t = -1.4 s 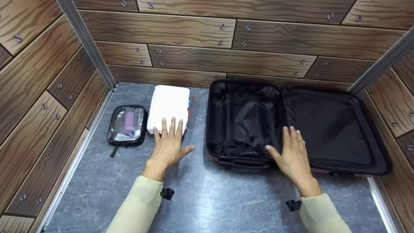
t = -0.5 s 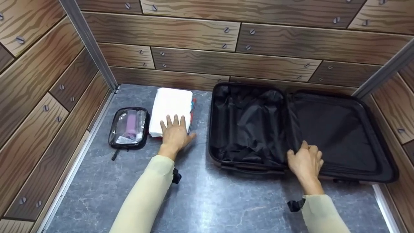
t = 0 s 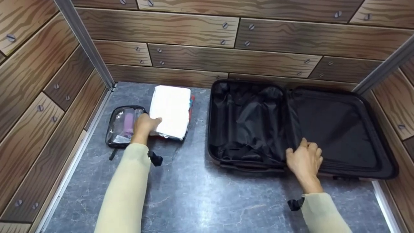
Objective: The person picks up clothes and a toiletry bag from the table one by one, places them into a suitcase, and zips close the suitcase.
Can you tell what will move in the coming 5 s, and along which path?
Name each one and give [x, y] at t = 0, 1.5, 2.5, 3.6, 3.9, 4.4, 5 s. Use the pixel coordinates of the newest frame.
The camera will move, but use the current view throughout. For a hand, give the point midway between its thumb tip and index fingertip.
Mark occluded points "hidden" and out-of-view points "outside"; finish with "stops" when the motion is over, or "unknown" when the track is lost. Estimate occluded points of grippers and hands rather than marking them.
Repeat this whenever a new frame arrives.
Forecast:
white folded garment: [171, 111] [171, 110] [230, 92] [232, 118] [231, 119] stops
left hand: [162, 122] [170, 116] [225, 89] [233, 118] [232, 122] [238, 129] [237, 129]

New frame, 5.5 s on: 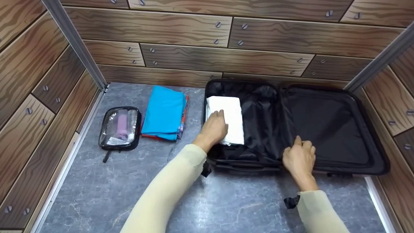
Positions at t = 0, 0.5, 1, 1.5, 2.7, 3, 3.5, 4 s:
left hand: [230, 120] [200, 110] [163, 117] [158, 120] [158, 121] [161, 118] stops

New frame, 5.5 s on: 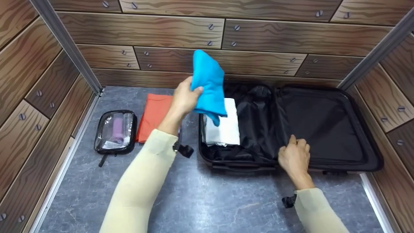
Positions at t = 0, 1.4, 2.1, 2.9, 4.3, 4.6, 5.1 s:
blue folded garment: [209, 86] [221, 116] [221, 117] [219, 118] stops
left hand: [208, 87] [215, 115] [217, 117] [224, 131] [157, 122] [157, 130] [157, 128]

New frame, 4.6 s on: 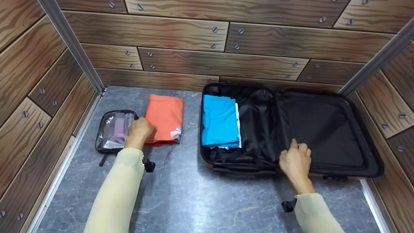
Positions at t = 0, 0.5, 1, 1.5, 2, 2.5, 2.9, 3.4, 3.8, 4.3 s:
coral pink folded garment: [164, 118] [164, 118] [164, 116] [164, 118] [164, 119] [164, 119] [164, 118] [164, 116] [166, 107] [181, 88]
left hand: [159, 131] [158, 129] [160, 122] [158, 127] [159, 130] [157, 129] [158, 127] [160, 120] [165, 109] [182, 93]

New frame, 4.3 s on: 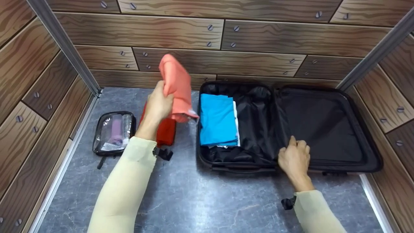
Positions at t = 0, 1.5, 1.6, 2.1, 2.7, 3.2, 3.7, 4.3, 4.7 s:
coral pink folded garment: [177, 88] [227, 107] [226, 111] [223, 117] stops
left hand: [178, 93] [221, 108] [220, 113] [224, 125] [229, 135] [232, 136] [231, 136] [189, 117] [165, 122]

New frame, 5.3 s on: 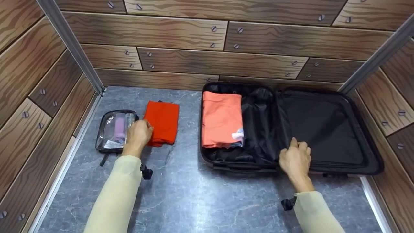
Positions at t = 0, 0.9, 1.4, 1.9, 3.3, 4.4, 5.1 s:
red folded garment: [162, 123] [162, 123] [163, 125] [163, 125] [161, 119] [230, 98] [227, 115]
left hand: [159, 131] [161, 135] [159, 134] [157, 135] [156, 121] [221, 95] [219, 115]

